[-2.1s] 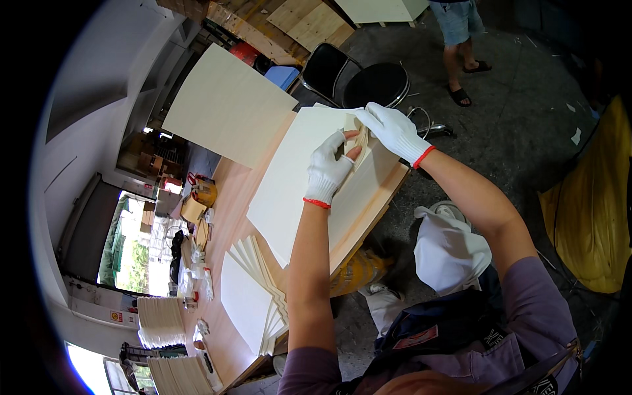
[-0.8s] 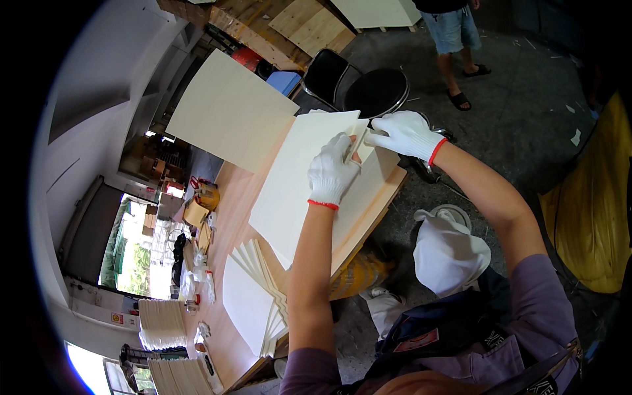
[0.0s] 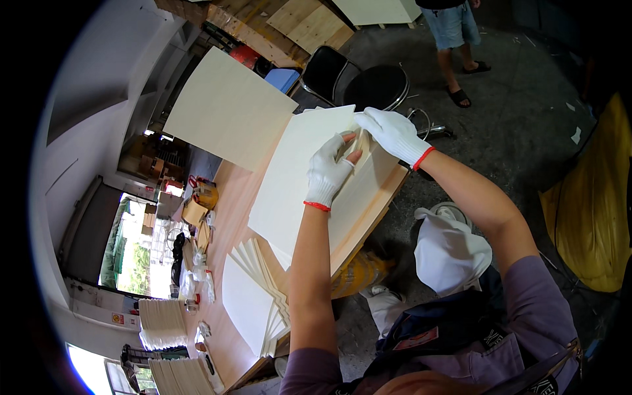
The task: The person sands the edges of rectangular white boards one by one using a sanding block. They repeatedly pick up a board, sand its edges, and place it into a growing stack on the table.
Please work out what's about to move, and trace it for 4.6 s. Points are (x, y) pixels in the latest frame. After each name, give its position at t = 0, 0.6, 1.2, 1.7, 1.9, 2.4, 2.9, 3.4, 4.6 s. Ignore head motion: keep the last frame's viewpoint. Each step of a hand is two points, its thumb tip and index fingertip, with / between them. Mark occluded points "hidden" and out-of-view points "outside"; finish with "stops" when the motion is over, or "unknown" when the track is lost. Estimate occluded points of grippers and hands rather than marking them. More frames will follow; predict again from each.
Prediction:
right hand: (359, 117)/(367, 123) (360, 119)/(369, 123) (361, 118)/(369, 122) (373, 136)/(384, 129) (361, 128)/(369, 125) (362, 120)/(374, 126) (375, 121)/(390, 125) (364, 137)/(374, 124) (361, 120)/(368, 126)

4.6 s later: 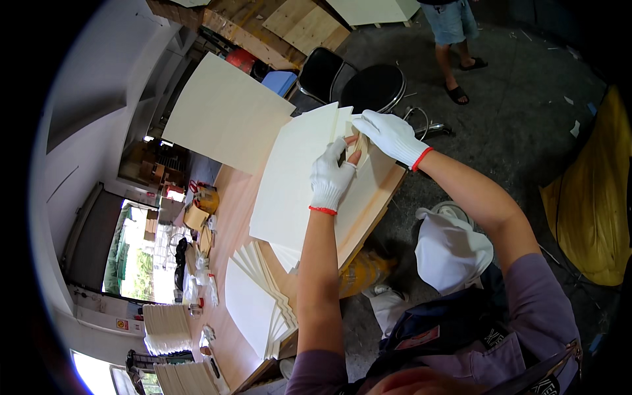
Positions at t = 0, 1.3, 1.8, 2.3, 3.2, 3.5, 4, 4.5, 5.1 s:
fanned bunch of white sheets: (294, 178) (294, 178) (294, 179) (296, 182) (243, 288) (226, 307) (244, 305) stops
left hand: (357, 155)/(352, 139) (359, 156)/(354, 139) (356, 157)/(342, 126) (348, 253)/(352, 240) (276, 338)/(270, 327) (251, 332)/(249, 330) (256, 326)/(259, 323) (256, 319)/(257, 314) (279, 345)/(280, 335)
right hand: (358, 122)/(365, 126) (358, 120)/(367, 125) (357, 112)/(361, 138) (340, 166)/(341, 171) (314, 243)/(311, 236) (349, 257)/(342, 257) (375, 246)/(365, 248) (404, 259)/(392, 258) (430, 277)/(428, 246)

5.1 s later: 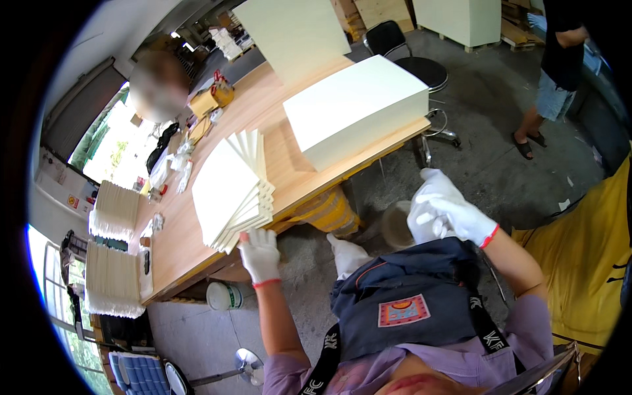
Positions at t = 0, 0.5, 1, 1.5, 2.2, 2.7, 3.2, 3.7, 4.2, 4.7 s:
left hand: (244, 234)/(249, 224) (383, 211)/(383, 206) (453, 237)/(478, 236) (455, 251)/(490, 247) (467, 221)/(508, 246) (458, 182)/(462, 183) (390, 93)/(390, 91) (392, 96)/(386, 92) (389, 91)/(385, 89) (394, 94)/(388, 92)
right hand: (429, 202)/(428, 186) (504, 14)/(502, 12) (496, 24)/(498, 17) (502, 100)/(509, 90) (505, 155)/(512, 145) (463, 118)/(463, 120) (413, 90)/(429, 95) (450, 68)/(456, 72) (440, 69)/(454, 79) (418, 91)/(428, 96)

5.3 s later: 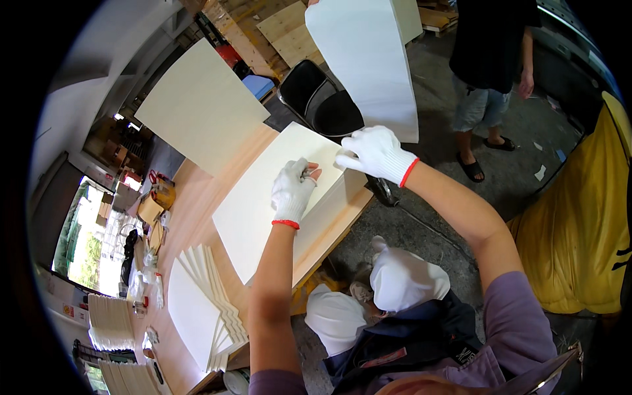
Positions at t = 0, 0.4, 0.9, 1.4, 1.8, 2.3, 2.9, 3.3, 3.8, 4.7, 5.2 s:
right hand: (338, 158)/(354, 150) (323, 139)/(339, 152) (331, 135)/(341, 150) (330, 138)/(342, 148) (332, 138)/(342, 149) (330, 138)/(340, 149) (330, 138)/(342, 149) (330, 139)/(340, 148) (351, 130)/(357, 147) (331, 141)/(337, 149) (335, 141)/(340, 149)

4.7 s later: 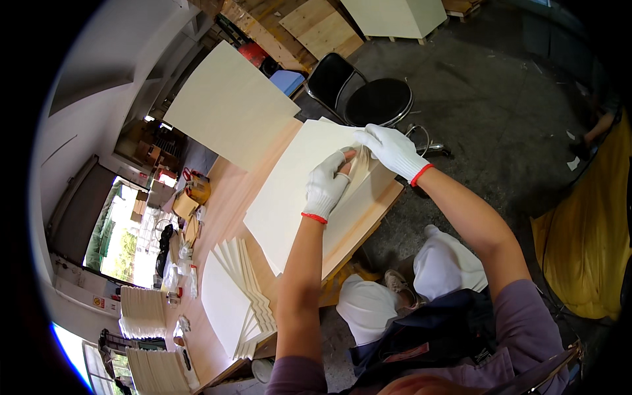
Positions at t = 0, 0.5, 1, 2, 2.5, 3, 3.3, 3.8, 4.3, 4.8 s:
right hand: (359, 134)/(366, 142) (363, 134)/(369, 142) (363, 134)/(370, 141) (363, 135)/(374, 143) (376, 126)/(382, 135) (370, 156)/(384, 146) (359, 139)/(369, 145) (365, 135)/(369, 142) stops

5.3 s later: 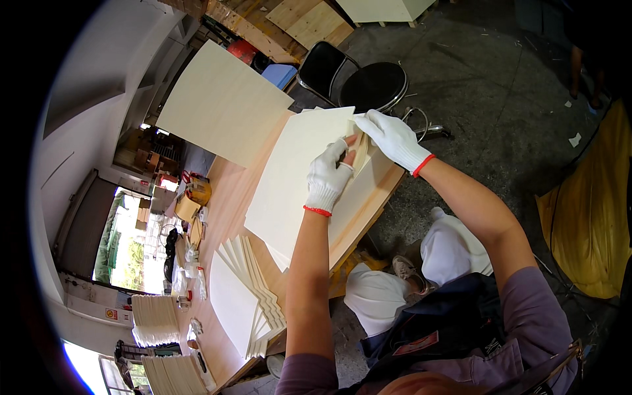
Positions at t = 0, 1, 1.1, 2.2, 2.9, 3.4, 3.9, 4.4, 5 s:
right hand: (361, 121)/(367, 126) (371, 141)/(387, 138) (371, 141)/(387, 138) (362, 124)/(362, 123) (361, 123)/(364, 125) (362, 123)/(367, 127) (359, 123)/(366, 125) (373, 129)/(387, 133) (369, 129)/(380, 132)

